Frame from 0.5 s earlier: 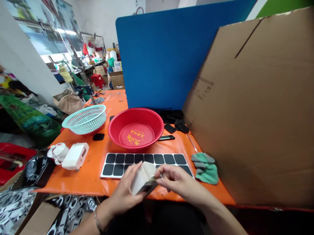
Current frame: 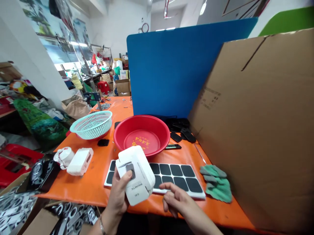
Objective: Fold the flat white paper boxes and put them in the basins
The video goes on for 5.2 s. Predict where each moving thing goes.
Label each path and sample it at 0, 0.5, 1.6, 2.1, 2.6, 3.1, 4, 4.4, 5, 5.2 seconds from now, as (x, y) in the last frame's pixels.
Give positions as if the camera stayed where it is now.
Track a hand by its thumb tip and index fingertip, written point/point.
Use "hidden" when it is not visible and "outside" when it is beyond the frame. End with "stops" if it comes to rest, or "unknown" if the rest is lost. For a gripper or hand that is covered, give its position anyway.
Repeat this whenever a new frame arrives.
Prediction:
stack of flat white paper boxes: (136, 174) (152, 184) (171, 177) (159, 178) (162, 185) (159, 181) stops
white paper box: hidden hidden hidden hidden (155, 175) (158, 197) (154, 192) (158, 207) outside outside
left hand: (130, 171)/(125, 160) (152, 177)/(143, 163) (133, 164)/(131, 163) (158, 181)/(152, 169) (156, 190)/(159, 173) (152, 192)/(157, 172) (149, 179)/(152, 177) (150, 199)/(143, 177) (153, 229)/(156, 228) (153, 223)/(157, 213)
right hand: (164, 190)/(160, 188) (174, 177)/(171, 167) (173, 170)/(178, 181) (163, 174)/(162, 174) (158, 165)/(158, 165) (159, 171)/(162, 176) (158, 179)/(153, 174) (163, 196)/(163, 179) (164, 219)/(162, 232) (163, 218)/(158, 212)

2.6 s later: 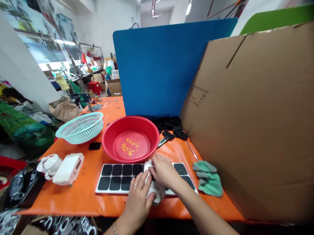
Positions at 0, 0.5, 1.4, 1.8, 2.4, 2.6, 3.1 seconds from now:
white paper box: (149, 175) (152, 198) (148, 193) (153, 208) outside outside outside
left hand: (151, 191)/(153, 174) (143, 198)/(149, 174) (141, 183)/(145, 179) (143, 204)/(136, 180) outside/(150, 234) (146, 231)/(151, 218) (150, 228)/(153, 228)
right hand: (151, 166)/(152, 165) (151, 174)/(154, 179) (150, 182)/(145, 177) (156, 199)/(156, 181) (158, 224)/outside (157, 224)/(151, 217) (150, 224)/(151, 228)

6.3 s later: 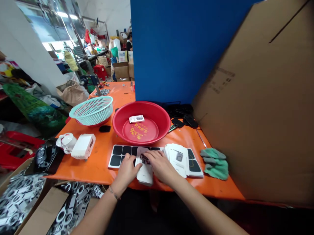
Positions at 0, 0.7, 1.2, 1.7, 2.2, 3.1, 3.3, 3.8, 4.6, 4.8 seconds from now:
small stack of flat white paper boxes: (144, 167) (150, 174) stops
white paper box: hidden (143, 166) (146, 159) (146, 153) (163, 180) (161, 226) (162, 224) (162, 223) (147, 122) (147, 122)
left hand: (141, 164)/(139, 162) (140, 166)/(139, 163) (146, 166)/(138, 150) (145, 157)/(150, 154) (156, 179)/(148, 154) (155, 195)/(154, 195) (156, 191)/(153, 193) (156, 206)/(157, 199) (143, 179)/(144, 164) (142, 179)/(143, 163)
right hand: (153, 163)/(143, 157) (148, 162)/(146, 161) (147, 153)/(148, 157) (159, 148)/(163, 135) (165, 171)/(164, 157) (158, 197)/(156, 197) (157, 193)/(156, 192) (161, 197)/(161, 202) (149, 162)/(148, 159) (147, 161)/(150, 162)

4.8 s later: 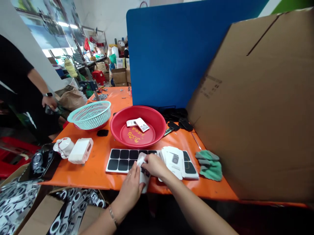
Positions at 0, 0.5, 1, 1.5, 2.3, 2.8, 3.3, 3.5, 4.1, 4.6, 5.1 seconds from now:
small stack of flat white paper boxes: (145, 179) (145, 179) (145, 179) (145, 179) (145, 179) (145, 179) (145, 179) (146, 176) (157, 170) stops
white paper box: (142, 168) (149, 163) (152, 177) (154, 201) (158, 220) (157, 222) (147, 146) (144, 122) stops
white paper box: hidden hidden hidden hidden hidden hidden hidden (145, 170) (147, 164) (159, 160) (165, 171)
left hand: (139, 182)/(140, 166) (148, 168)/(149, 156) (146, 165)/(151, 169) (149, 186)/(146, 174) (155, 198)/(154, 199) (153, 197)/(149, 196) (136, 171)/(134, 159) (140, 180)/(143, 163) (144, 177)/(142, 158) (153, 165)/(158, 148) (156, 175)/(165, 160)
right hand: (144, 164)/(146, 165) (150, 160)/(154, 164) (159, 165)/(161, 151) (159, 186)/(161, 173) (160, 199)/(158, 201) (156, 196)/(156, 196) (161, 150)/(159, 142) (151, 153)/(147, 152) (147, 152)/(150, 154) (166, 155)/(167, 160) (172, 175)/(165, 175)

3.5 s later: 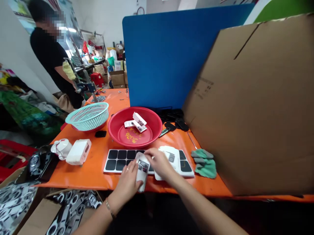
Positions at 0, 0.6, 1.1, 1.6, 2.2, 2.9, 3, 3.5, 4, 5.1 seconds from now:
small stack of flat white paper boxes: (142, 172) (150, 163) stops
white paper box: (142, 168) (144, 162) (156, 158) (161, 168) (156, 167) (159, 187) (160, 195) (161, 222) (161, 223) (145, 125)
left hand: (138, 178)/(140, 161) (141, 175)/(139, 156) (149, 162)/(153, 146) (152, 172)/(161, 157) (153, 164)/(152, 173) (153, 178)/(149, 163) (153, 185)/(151, 172) (156, 199)/(158, 193) (157, 200)/(156, 200) (137, 178)/(138, 164)
right hand: (147, 151)/(144, 150) (144, 151)/(147, 152) (161, 152)/(163, 157) (166, 170)/(161, 171) (167, 158)/(166, 155) (164, 177)/(163, 166) (163, 184)/(161, 174) (163, 197)/(160, 196) (161, 198)/(161, 200) (142, 161)/(142, 161)

